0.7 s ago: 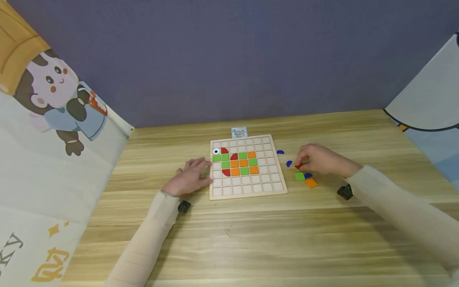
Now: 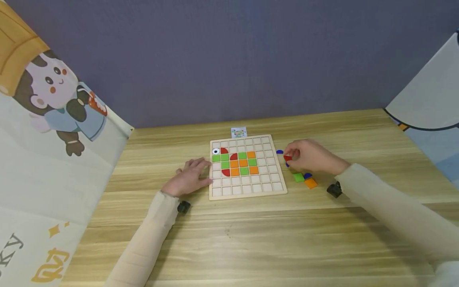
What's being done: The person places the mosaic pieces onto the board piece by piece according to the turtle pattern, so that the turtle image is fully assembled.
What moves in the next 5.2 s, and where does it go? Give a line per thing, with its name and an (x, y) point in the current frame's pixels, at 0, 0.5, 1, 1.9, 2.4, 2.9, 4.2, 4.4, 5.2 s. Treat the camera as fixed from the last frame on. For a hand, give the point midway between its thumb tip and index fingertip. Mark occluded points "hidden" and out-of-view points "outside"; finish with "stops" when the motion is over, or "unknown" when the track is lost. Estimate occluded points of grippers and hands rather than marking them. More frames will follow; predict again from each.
red quarter-circle tile: (288, 158) (260, 153) stops
orange square tile: (311, 183) (311, 183) (311, 183) (311, 183) (311, 183) (311, 184) (264, 163) (262, 162) (262, 159)
right hand: (288, 162) (262, 157) (262, 153) (271, 156) (294, 165) (312, 188) (268, 165) (265, 164) (277, 168)

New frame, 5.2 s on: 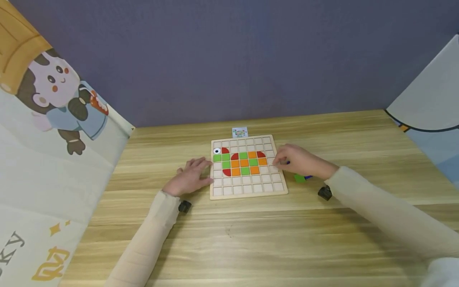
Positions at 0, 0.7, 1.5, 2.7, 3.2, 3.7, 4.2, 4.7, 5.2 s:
green square tile: (300, 179) (301, 179) (271, 172) (266, 166) stops
blue semicircle tile: (289, 164) (289, 164) hidden hidden (289, 159) (284, 157) (274, 155) stops
right hand: (278, 169) (304, 184) (274, 175) (282, 161) (292, 161) (289, 159) (276, 158) (276, 153) (283, 151)

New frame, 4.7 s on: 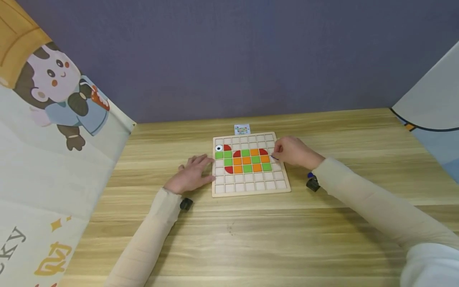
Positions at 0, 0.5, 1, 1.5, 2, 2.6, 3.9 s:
blue semicircle tile: (283, 150) (283, 150) (273, 150) (236, 178) (237, 181) stops
blue semicircle tile: (311, 175) (311, 175) (311, 175) (311, 175) (311, 175) hidden (279, 179)
right hand: (278, 155) (285, 152) (275, 154) (240, 180) (239, 182) (267, 171) (286, 181)

